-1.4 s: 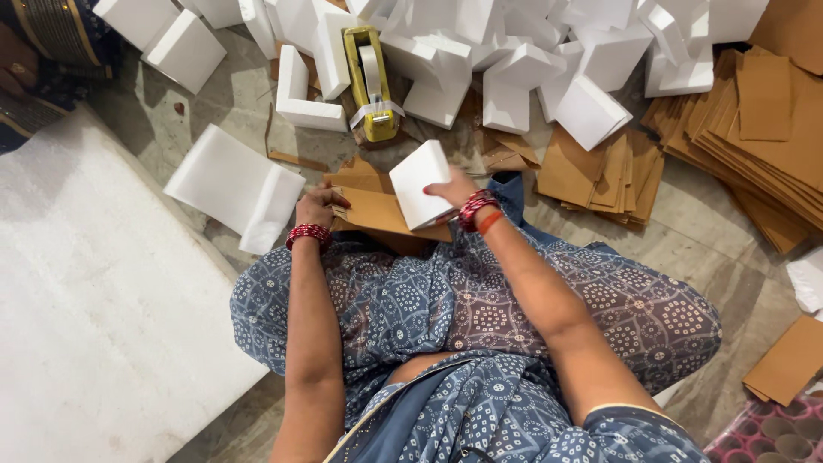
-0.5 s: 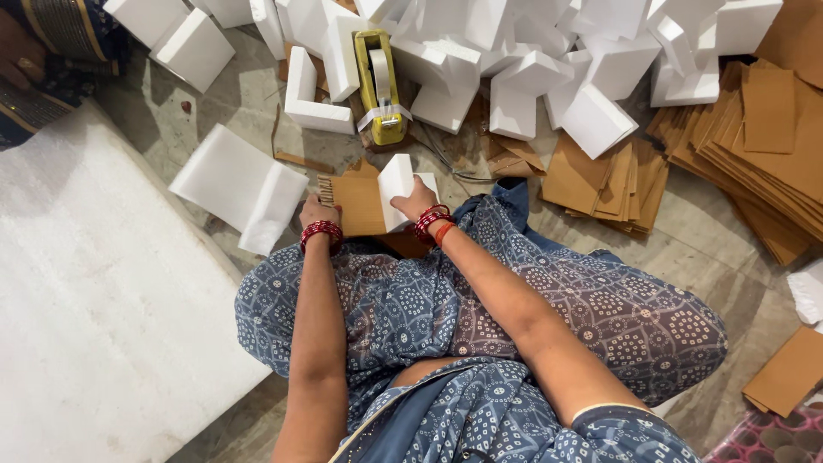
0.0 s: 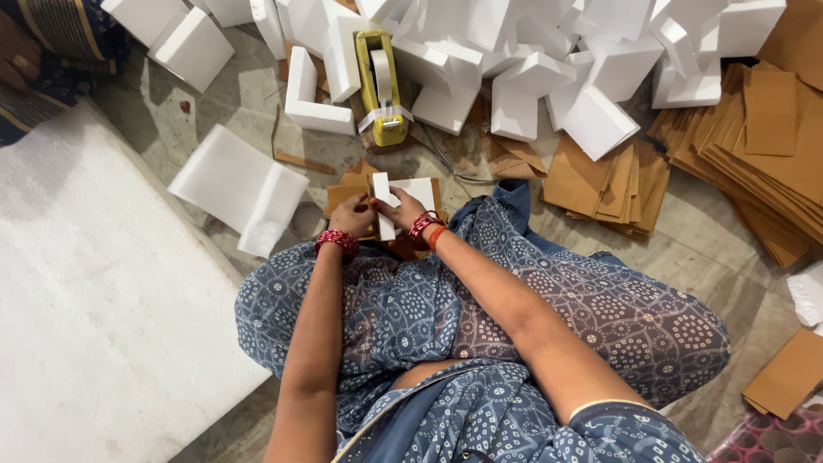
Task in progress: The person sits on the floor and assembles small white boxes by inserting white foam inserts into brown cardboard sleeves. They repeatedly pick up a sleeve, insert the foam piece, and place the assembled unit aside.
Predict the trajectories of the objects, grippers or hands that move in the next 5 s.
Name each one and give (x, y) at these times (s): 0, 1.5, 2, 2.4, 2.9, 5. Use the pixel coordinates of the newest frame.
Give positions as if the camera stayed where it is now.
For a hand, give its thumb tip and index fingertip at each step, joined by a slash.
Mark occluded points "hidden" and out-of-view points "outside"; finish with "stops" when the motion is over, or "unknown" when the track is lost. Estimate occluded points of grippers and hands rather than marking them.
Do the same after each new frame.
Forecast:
small stack of brown cardboard sheets: (606, 184) (606, 184) (606, 184) (606, 184) (606, 184) (633, 179)
right hand: (373, 205)/(387, 190) (563, 195)/(574, 195) (554, 201)/(551, 211) (559, 203)/(552, 203) (551, 198)/(548, 203) (698, 163)/(691, 154)

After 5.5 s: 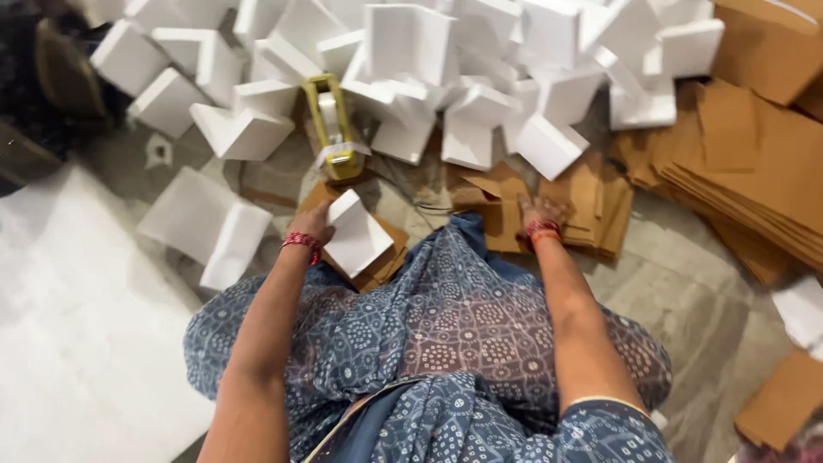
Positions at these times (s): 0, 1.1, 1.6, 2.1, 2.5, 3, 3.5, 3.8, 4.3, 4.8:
white L-shaped foam piece: (355, 235) (349, 211) (346, 215) (344, 214) (340, 219) (331, 222) (336, 212) (338, 207) (337, 209) (346, 216)
brown cardboard sheet: (503, 224) (355, 253) (352, 256) (353, 248) (351, 253) (345, 254) (338, 246) (342, 243) (335, 248) (347, 249)
right hand: (520, 233)/(523, 199) (370, 230)/(363, 219) (372, 229)/(366, 214) (365, 207)/(357, 173) (355, 215)/(339, 209) (356, 220)/(340, 208) (347, 200)/(338, 182) (330, 149)/(345, 156) (359, 229)/(362, 232) (365, 223)/(370, 213)

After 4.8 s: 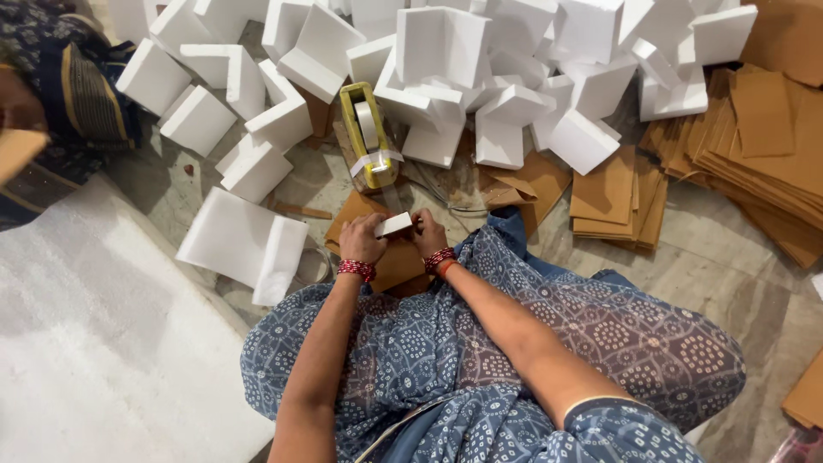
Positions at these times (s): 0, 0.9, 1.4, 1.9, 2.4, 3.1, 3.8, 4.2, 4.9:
white L-shaped foam piece: (393, 225) (399, 228) (393, 224) (392, 221) (405, 217) (412, 213) (400, 217) (394, 220) (402, 227)
brown cardboard sheet: (399, 258) (405, 259) (404, 257) (401, 254) (405, 255) (405, 254) (415, 255) stops
left hand: (383, 236)/(384, 220) (384, 234)/(380, 218) (384, 237)/(380, 220) (370, 240)/(373, 218) (388, 232)/(386, 210) (392, 231)/(393, 209) (400, 232)/(394, 217) (399, 233)/(391, 217) (392, 228)/(394, 218)
right hand: (409, 230)/(415, 220) (381, 208)/(389, 204) (392, 194)/(388, 183) (409, 222)/(402, 205) (388, 165)/(393, 161) (398, 242)/(399, 245) (398, 194)/(399, 195) (380, 185)/(385, 191) (391, 207)/(396, 188)

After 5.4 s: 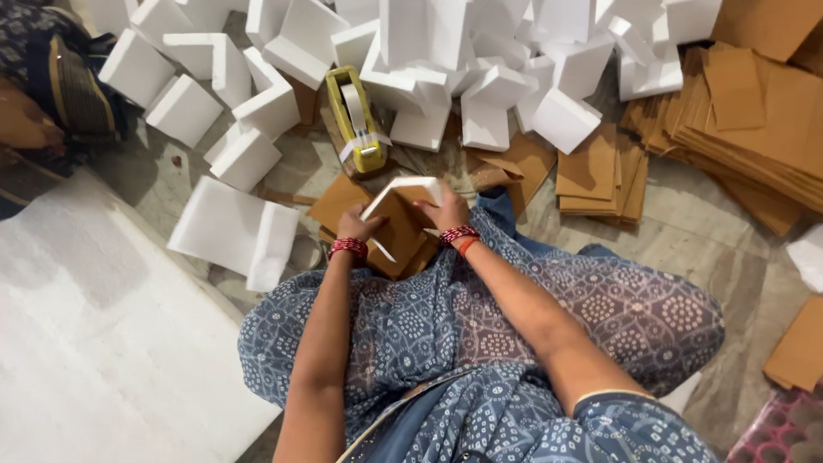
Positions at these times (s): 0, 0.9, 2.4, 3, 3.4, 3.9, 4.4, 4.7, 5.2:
white L-shaped foam piece: (401, 193) (382, 210) (381, 212) (383, 212) (387, 221) (390, 222) (392, 213) (392, 211) (403, 213)
brown cardboard sheet: (403, 233) (387, 246) (391, 246) (390, 244) (393, 252) (395, 256) (396, 250) stops
left hand: (385, 222)/(376, 214) (358, 222)/(365, 203) (366, 225)/(374, 208) (368, 223)/(373, 208) (365, 223)/(370, 213) (368, 229)/(371, 216) (378, 227)/(374, 205) (385, 224)/(376, 205) (380, 228)/(379, 208)
right hand: (416, 205)/(436, 185) (388, 217)/(376, 198) (403, 212)/(403, 204) (368, 178)/(378, 181) (395, 224)/(399, 211) (390, 226)/(387, 208) (382, 153)/(380, 151) (360, 155)/(368, 157) (396, 239)/(392, 238)

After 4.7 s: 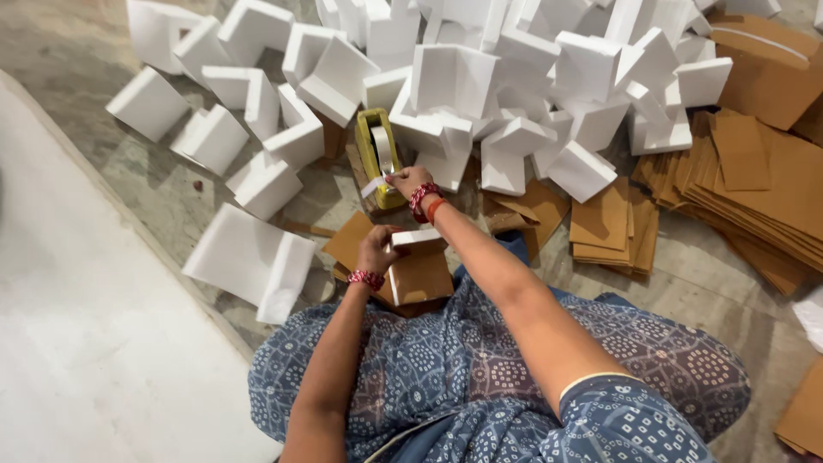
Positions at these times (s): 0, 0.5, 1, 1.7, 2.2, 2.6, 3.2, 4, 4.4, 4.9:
right hand: (387, 179)/(394, 182) (413, 266)/(408, 264) (413, 253)/(417, 255) (394, 229)/(399, 231) (408, 225)/(414, 227) (425, 262)/(419, 240) (390, 170)/(399, 176) (431, 265)/(432, 253) (411, 254)/(412, 246) (412, 207)/(417, 206)

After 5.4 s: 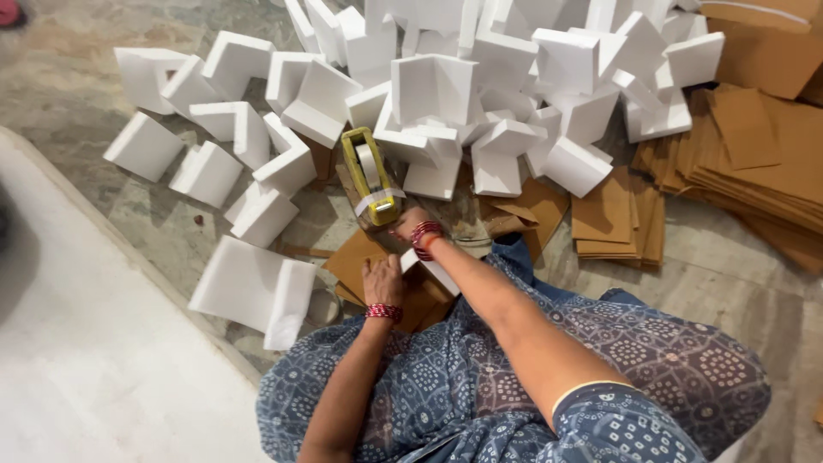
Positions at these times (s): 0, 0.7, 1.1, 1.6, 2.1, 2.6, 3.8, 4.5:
white L-shaped foam piece: (424, 264) (444, 319) (440, 309) (404, 256) (386, 236) (383, 237) hidden hidden
brown cardboard sheet: hidden (425, 288) (416, 283) (411, 244) hidden hidden hidden hidden
brown cardboard sheet: (423, 296) hidden hidden (398, 293) (395, 264) (394, 276) hidden hidden
left hand: (398, 275)/(396, 264) (426, 314)/(432, 298) (419, 314)/(422, 296) (379, 288)/(368, 280) (373, 281)/(367, 277) (370, 285)/(365, 277) (366, 277)/(358, 266) (346, 283)/(317, 258)
right hand: (390, 231)/(401, 227) (433, 250)/(449, 224) (442, 250)/(456, 218) (406, 283)/(396, 281) (408, 293)/(381, 281) (436, 285)/(402, 262) (566, 93)/(562, 74) (494, 150)/(493, 106)

